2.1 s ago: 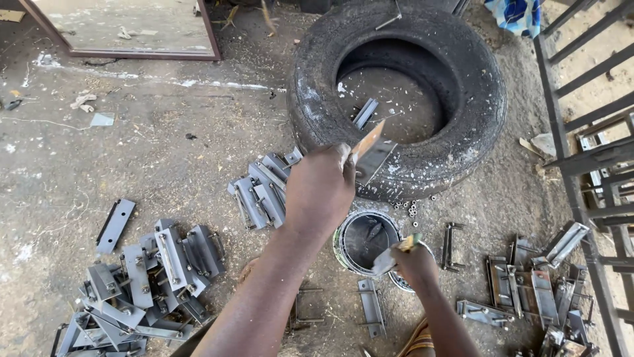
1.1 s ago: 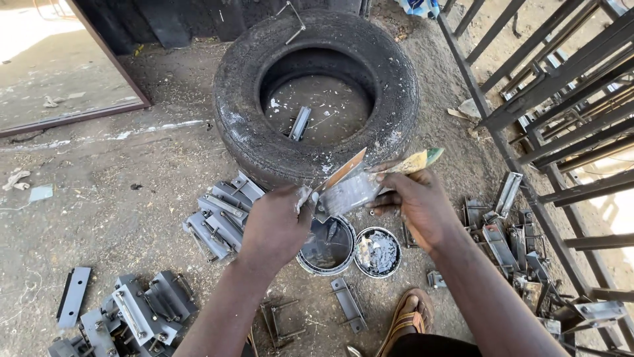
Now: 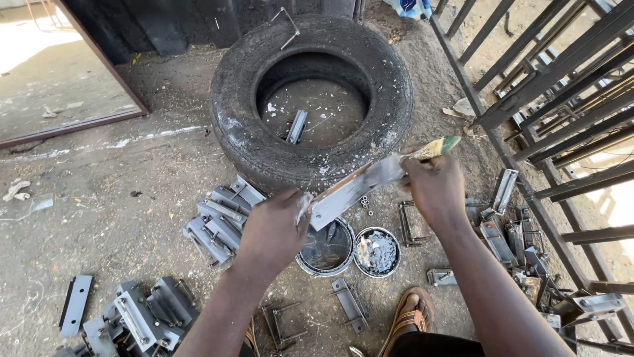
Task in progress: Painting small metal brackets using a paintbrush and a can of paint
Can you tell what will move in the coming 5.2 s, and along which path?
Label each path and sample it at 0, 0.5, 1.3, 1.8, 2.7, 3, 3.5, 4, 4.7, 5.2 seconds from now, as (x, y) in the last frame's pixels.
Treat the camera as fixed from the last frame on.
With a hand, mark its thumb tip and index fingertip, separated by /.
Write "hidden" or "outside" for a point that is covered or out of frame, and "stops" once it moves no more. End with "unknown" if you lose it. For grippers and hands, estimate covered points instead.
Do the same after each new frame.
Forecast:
metal angle bracket with holes: (339, 198) (330, 201) (340, 201) (345, 201) (324, 200) (311, 207) (323, 211) (328, 206) (326, 212) (333, 211)
paintbrush with green-tipped handle: (406, 162) (397, 175) (410, 169) (424, 173) (360, 213) (380, 188) (360, 209) (363, 204) (401, 179) (391, 179)
left hand: (304, 213)/(307, 216) (300, 206)/(303, 210) (303, 213)/(305, 212) (306, 213)/(309, 214) (292, 216)/(292, 216) (298, 219)/(290, 222) (301, 223)/(298, 228) (301, 214)/(302, 218) (290, 211)/(294, 210) (291, 207)/(297, 207)
right hand: (404, 162)/(402, 164) (393, 181)/(388, 165) (411, 179)/(403, 167) (425, 172)/(423, 166) (357, 225)/(341, 212) (377, 196)/(374, 195) (352, 208)/(352, 207) (359, 203)/(357, 201) (397, 186)/(394, 174) (389, 189)/(386, 177)

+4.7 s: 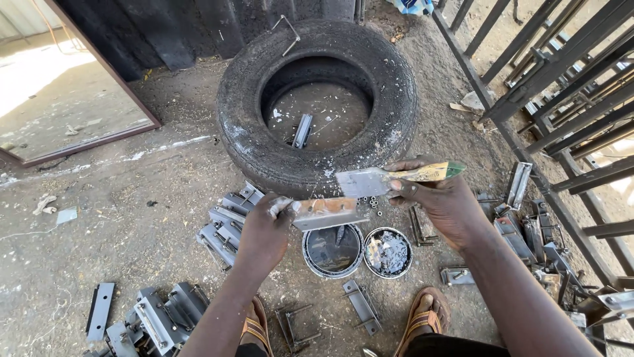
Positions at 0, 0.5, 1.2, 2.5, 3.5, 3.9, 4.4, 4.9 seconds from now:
metal angle bracket with holes: (328, 213) (335, 212) (340, 207) (334, 200) (331, 200) (331, 201) (332, 201) (331, 195)
paintbrush with green-tipped handle: (399, 178) (388, 178) (389, 181) (433, 160) (424, 174) (407, 187) (424, 163) (389, 169)
left hand: (293, 214)/(297, 212) (293, 210)/(299, 209) (296, 200)/(302, 194) (289, 198)/(297, 200) (289, 198)/(295, 199) (293, 193)/(296, 194) (290, 196)/(292, 187) (292, 191)/(304, 194)
right hand: (394, 185)/(392, 172) (387, 187)/(384, 176) (388, 192)/(381, 181) (429, 171)/(426, 162) (414, 182)/(413, 168) (406, 201)/(400, 188) (428, 175)/(418, 170) (384, 179)/(377, 171)

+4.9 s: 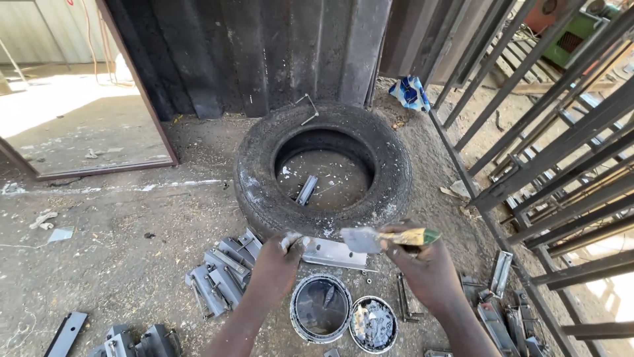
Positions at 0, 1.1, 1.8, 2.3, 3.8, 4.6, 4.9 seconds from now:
metal angle bracket with holes: (334, 254) (324, 245) (326, 249) (330, 254) (326, 236) (328, 287) (338, 294)
paintbrush with green-tipped handle: (389, 239) hidden (431, 216) (372, 241) (413, 225) (371, 249) (342, 270)
left hand: (299, 245)/(309, 249) (291, 237)/(293, 235) (287, 247)/(284, 227) (307, 242)/(310, 243) (295, 260)/(296, 257) (311, 276)/(312, 277) (323, 286)/(323, 280)
right hand: (384, 246)/(379, 239) (502, 208)/(490, 195) (425, 212)/(427, 213) (374, 234)/(375, 241) (413, 224)/(408, 217) (362, 266)/(363, 253) (340, 282)/(341, 276)

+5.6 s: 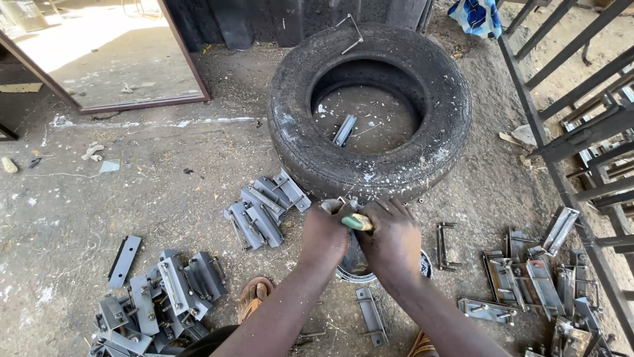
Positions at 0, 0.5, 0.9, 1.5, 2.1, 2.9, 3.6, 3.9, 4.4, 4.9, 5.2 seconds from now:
metal angle bracket with holes: (349, 207) (280, 164) (245, 181) (263, 162) (336, 221) (339, 219) (341, 215) (336, 213) (333, 207) stops
paintbrush with green-tipped handle: (360, 222) (336, 266) (304, 298) (315, 296) (414, 227) (411, 226) (415, 220) (410, 222) (409, 220) (405, 222) (397, 226)
metal bar with two long bolts: (305, 338) (305, 338) (305, 338) (308, 312) (365, 223) (366, 219) (370, 215) (368, 216) (365, 214) (361, 218) (353, 222)
left hand: (356, 206)/(358, 217) (241, 171)/(239, 168) (213, 180)/(211, 169) (221, 156)/(230, 152) (308, 187)/(313, 195) (310, 192)/(319, 195) (312, 189)/(320, 195) (308, 186)/(318, 191) (308, 184)/(314, 182) stops
right hand: (356, 223)/(360, 221) (328, 277)/(336, 272) (305, 307)/(310, 302) (315, 309)/(312, 307) (386, 232)/(372, 226) (379, 229)/(372, 217) (383, 223)/(377, 215) (383, 221)/(376, 218) (381, 219)/(376, 221) (378, 220)/(373, 222) (370, 225)/(365, 230)

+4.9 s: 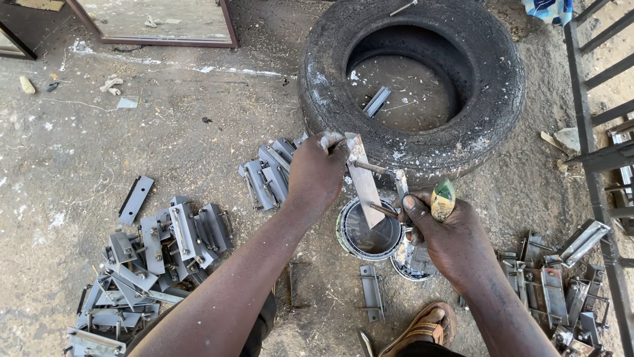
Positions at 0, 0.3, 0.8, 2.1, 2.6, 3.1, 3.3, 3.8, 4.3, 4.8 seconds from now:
paintbrush with green-tipped handle: (441, 208) (433, 211) (441, 206) (429, 206) (415, 210) (428, 203) stops
metal bar with two long bolts: (402, 196) (394, 199) (402, 197) (395, 198) (384, 209) (395, 203) stops
left hand: (345, 149)/(348, 148) (343, 153)/(346, 151) (340, 155)/(341, 150) (344, 151)/(338, 148) (348, 154)/(335, 139) (347, 155)/(338, 154) (343, 153)/(334, 155) (342, 150)/(343, 150) (348, 151)/(344, 152) (347, 150)/(349, 153)
right hand: (412, 201)/(405, 203) (403, 205)/(396, 210) (409, 205)/(398, 206) (401, 195)/(400, 215) (387, 202)/(386, 227) (397, 192)/(391, 214) (396, 196)/(392, 217) (397, 195)/(391, 215) (401, 195)/(396, 213) (401, 197)/(398, 210)

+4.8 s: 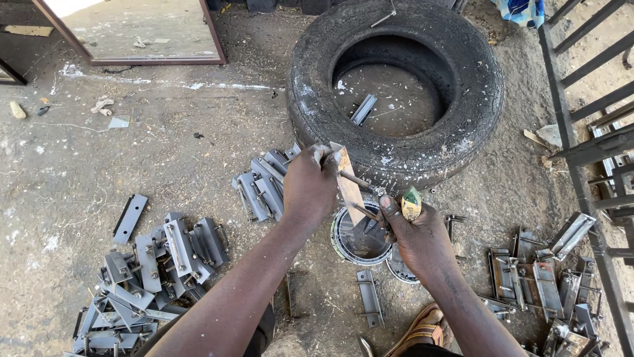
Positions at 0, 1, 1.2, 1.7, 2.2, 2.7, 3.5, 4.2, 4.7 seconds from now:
metal angle bracket with holes: (349, 185) (354, 193) (353, 195) (357, 196) (367, 195) (377, 191) (367, 185) (384, 201) (388, 205)
paintbrush with green-tipped handle: (411, 207) (412, 211) (411, 209) (408, 209) (414, 192) (414, 191) (387, 203) (422, 189) (429, 189)
metal bar with two long bolts: (381, 207) (384, 207) (382, 206) (380, 206) (387, 193) (392, 185) (372, 197) (397, 205) (402, 209)
left hand: (334, 159)/(336, 162) (335, 167)/(337, 168) (339, 181)/(336, 174) (337, 173)/(340, 173) (344, 180)/(342, 175) (352, 177)/(354, 184) (364, 182)/(363, 188) (373, 227)/(378, 188) (363, 215)/(375, 191)
right hand: (389, 202)/(387, 214) (389, 197)/(387, 220) (388, 198)/(387, 219) (386, 202)/(386, 220) (390, 183)/(395, 191) (400, 196)/(399, 191) (374, 209)/(382, 196) (398, 199)/(410, 207) (407, 197)/(416, 211)

